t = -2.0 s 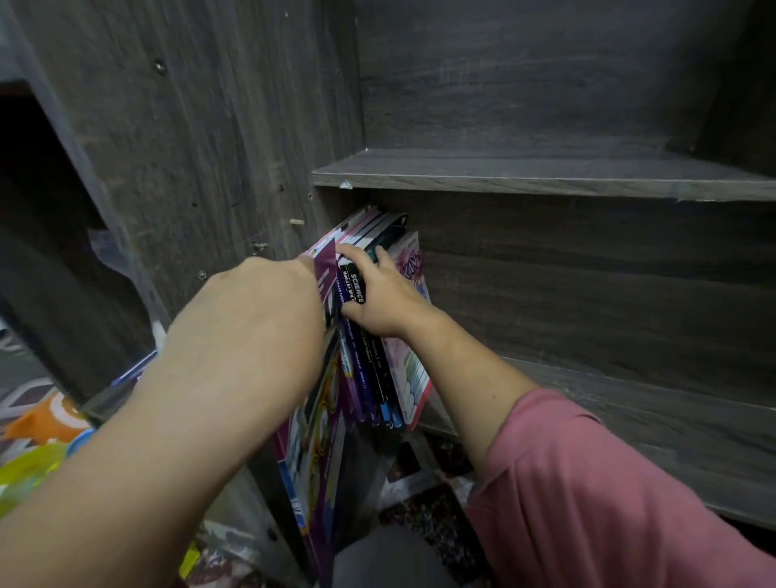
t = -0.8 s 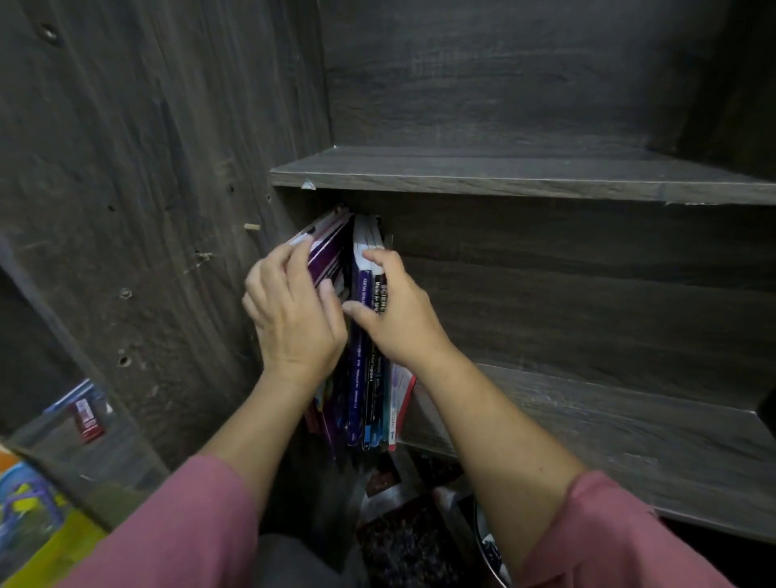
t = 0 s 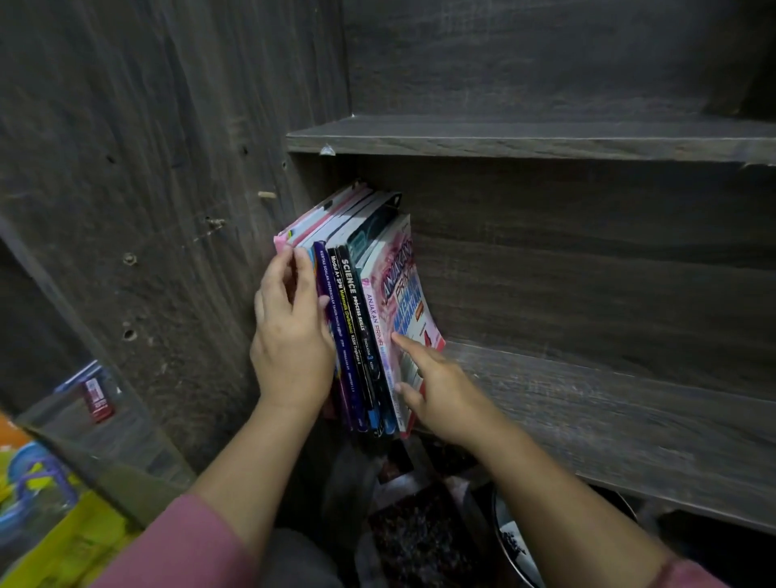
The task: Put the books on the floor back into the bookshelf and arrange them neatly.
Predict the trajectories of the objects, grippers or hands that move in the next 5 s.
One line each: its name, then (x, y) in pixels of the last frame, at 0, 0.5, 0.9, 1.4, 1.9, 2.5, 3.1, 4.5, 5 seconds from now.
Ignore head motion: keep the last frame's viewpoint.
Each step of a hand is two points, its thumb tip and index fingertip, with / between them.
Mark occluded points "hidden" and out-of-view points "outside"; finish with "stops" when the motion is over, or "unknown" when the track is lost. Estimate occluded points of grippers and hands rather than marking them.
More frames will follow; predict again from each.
bunch of purple and blue workbooks: (309, 246) (310, 251) (313, 224) (313, 224) (313, 224) (313, 224) hidden hidden (326, 345)
black SPM A+ and purple workbook bunch: (342, 333) (342, 333) (342, 333) (342, 333) (325, 265) (342, 222) (334, 282) (267, 434) (238, 443)
pink Anjakan Prima workbook: (403, 309) (397, 314) (393, 309) (384, 302) stops
left hand: (317, 298)/(297, 251) (340, 306)/(321, 265) (336, 298)/(319, 255) (325, 297)/(301, 238) (315, 284)/(299, 285) (339, 283)/(325, 229) (342, 304)/(303, 240) (261, 312)/(210, 307) (222, 331)/(174, 331)
right hand: (395, 382)/(394, 324) (371, 422)/(405, 344) (361, 399)/(393, 329) (368, 350)/(392, 265) (374, 329)/(369, 247) (370, 334)/(365, 249) (376, 332)/(366, 250) (347, 260)/(318, 226) (289, 250)/(322, 236)

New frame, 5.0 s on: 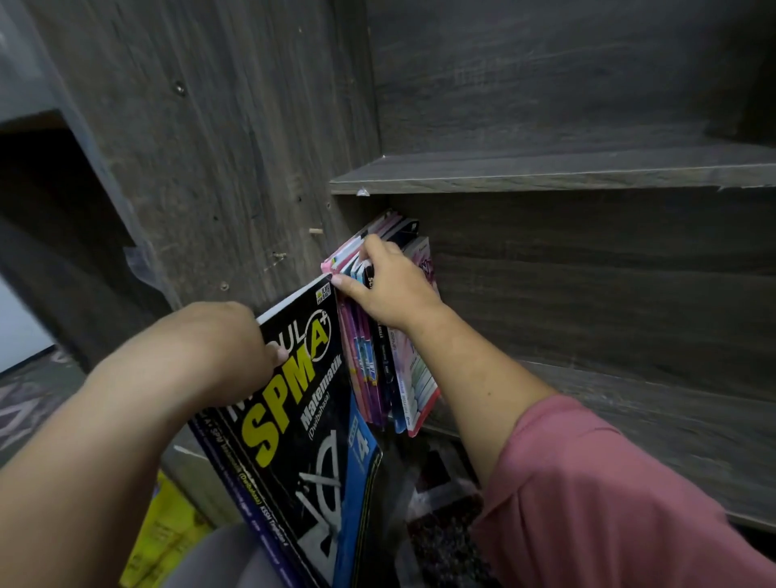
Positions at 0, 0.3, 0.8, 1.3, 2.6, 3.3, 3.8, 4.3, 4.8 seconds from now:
bunch of purple and blue workbooks: (365, 352) (387, 357) (411, 350) (434, 347) (379, 336) stops
black SPM A+ and purple workbook bunch: (297, 430) (307, 428) (344, 423) (384, 339) (359, 325) (350, 273) stops
black Science Process Skills book: (387, 364) (402, 369) hidden hidden (387, 336) (387, 336) (387, 336) (389, 278) (387, 273)
pink Anjakan Prima workbook: (415, 370) (422, 376) (435, 385) (454, 393) (416, 321) stops
left hand: (286, 339)/(250, 340) (293, 344)/(253, 353) (339, 321)/(295, 330) (376, 266)/(343, 261) (366, 338)/(352, 338) (392, 346)/(366, 346) (388, 318)/(367, 252) (392, 314)/(379, 299) (384, 313)/(363, 271)
right hand: (334, 275)/(360, 262) (367, 284)/(378, 258) (401, 300)/(410, 254) (433, 304)/(443, 258) (396, 391)/(412, 309) (409, 394)/(415, 310) (411, 388)/(413, 311) (417, 324)/(430, 265) (394, 324)/(394, 285)

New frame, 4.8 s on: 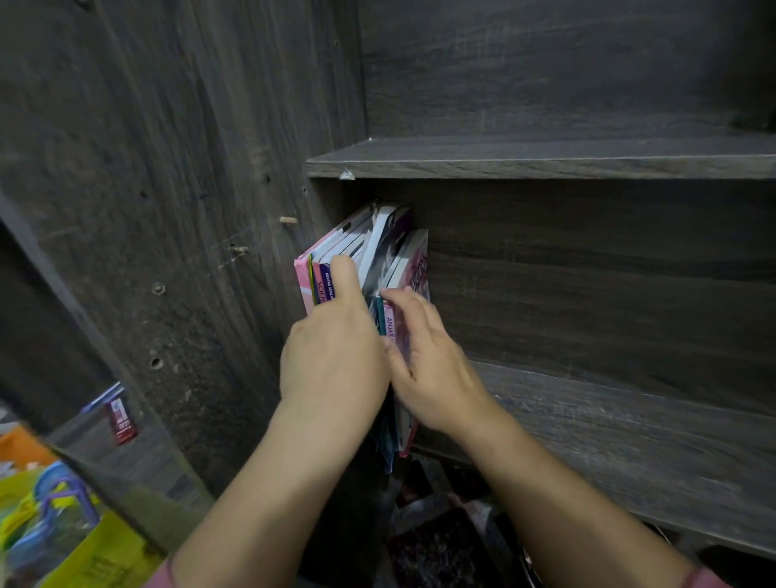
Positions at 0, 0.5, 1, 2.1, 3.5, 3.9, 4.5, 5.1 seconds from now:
bunch of purple and blue workbooks: (359, 249) (359, 249) (367, 380) (491, 353) (374, 336) stops
black Science Process Skills book: (373, 273) (348, 445) (308, 486) (370, 382) (363, 372) (355, 325) stops
pink Anjakan Prima workbook: (409, 285) (409, 285) (409, 285) (492, 414) (410, 331) (410, 324) (408, 320) (412, 330)
left hand: (370, 321)/(346, 270) (329, 356)/(354, 251) (275, 375)/(293, 241) (327, 273)/(363, 188) (344, 325)/(329, 260) (362, 342)/(329, 276) (372, 336)/(330, 280) (397, 343)/(344, 274)
right hand: (382, 334)/(381, 287) (375, 316)/(378, 263) (348, 305)/(346, 247) (493, 318)/(518, 278) (399, 420)/(413, 341) (383, 432)/(418, 349) (381, 430)/(415, 337) (436, 414)/(432, 342)

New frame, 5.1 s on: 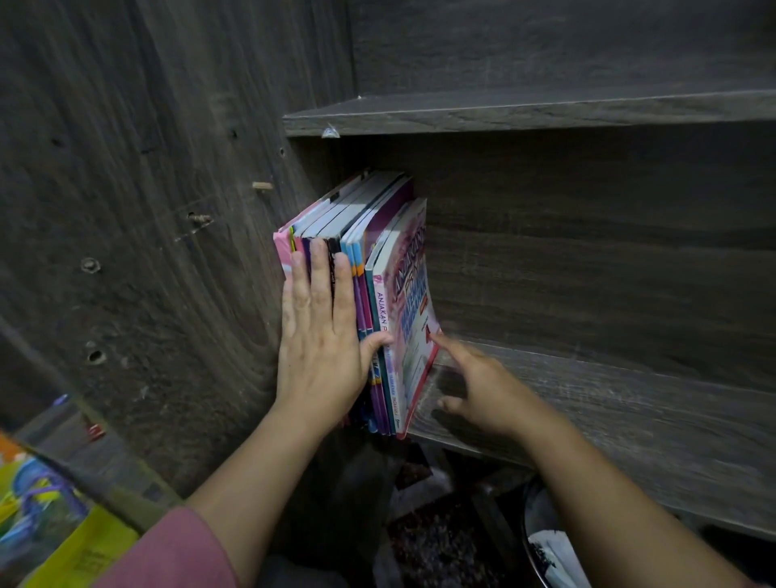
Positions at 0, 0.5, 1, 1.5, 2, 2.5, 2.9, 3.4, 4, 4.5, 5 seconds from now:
purple novel and thin grey book: hidden hidden outside outside outside outside outside outside (590, 406) (594, 388) (753, 416)
left hand: (392, 326)/(330, 249) (404, 331)/(381, 277) outside unknown
right hand: (436, 400)/(431, 324) (480, 380)/(470, 332) outside unknown

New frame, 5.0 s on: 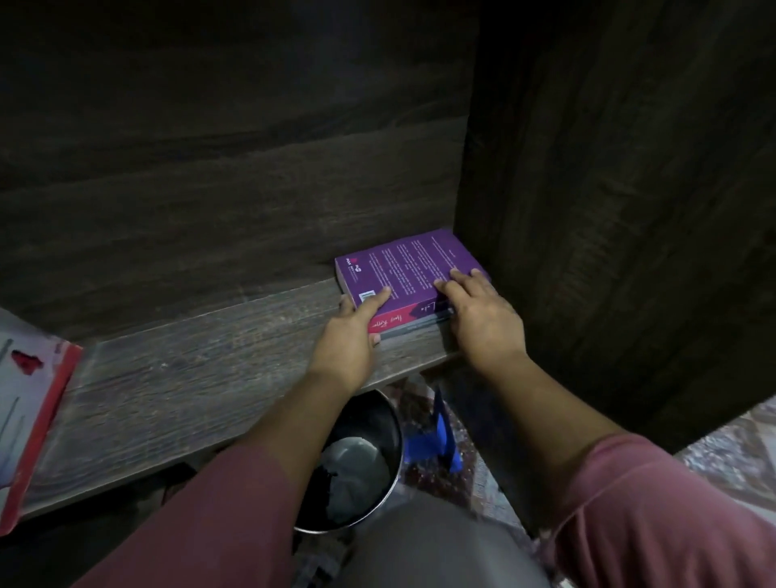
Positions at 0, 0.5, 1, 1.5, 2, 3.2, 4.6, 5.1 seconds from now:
purple novel and thin grey book: (410, 279) (423, 274) (441, 305) stops
bunch of blue illustrated books: outside outside outside outside outside outside (417, 265) (418, 261)
left hand: (372, 334)/(383, 281) (412, 329)/(408, 281) (725, 555)/(678, 529) (667, 568)/(666, 533) (664, 580)/(657, 541) (706, 573)/(751, 483) (404, 321)/(376, 266) (431, 328)/(387, 254)
right hand: (455, 309)/(440, 270) (477, 340)/(469, 309) outside/(775, 566) outside/(746, 583) outside/(734, 581) outside (444, 288)/(416, 255) (466, 316)/(450, 265)

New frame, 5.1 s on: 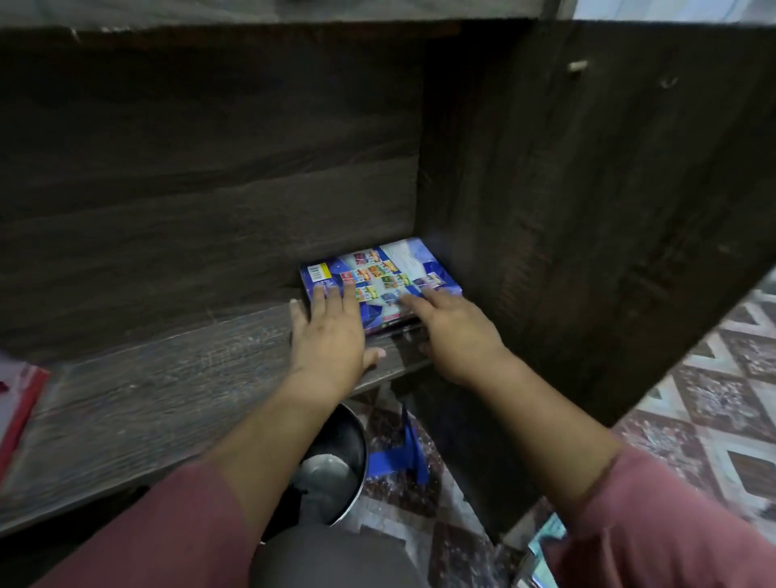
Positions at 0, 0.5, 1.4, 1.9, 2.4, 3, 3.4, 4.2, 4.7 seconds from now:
bunch of books with yellow and black cover: outside outside outside outside (558, 499) (377, 264) (372, 271) (374, 265) (374, 265)
left hand: (386, 345)/(346, 278) (617, 563)/(593, 511) outside/(584, 544) (640, 582)/(660, 500) (524, 528)/(509, 473) (320, 304)/(328, 293) (373, 326)/(336, 288) (591, 521)/(577, 492) outside/(597, 553)
right hand: (417, 333)/(403, 287) outside/(646, 544) outside/(646, 572) outside/(697, 582) (582, 533)/(574, 480) (425, 267)/(398, 242) (429, 296)/(393, 252) outside/(652, 530) outside

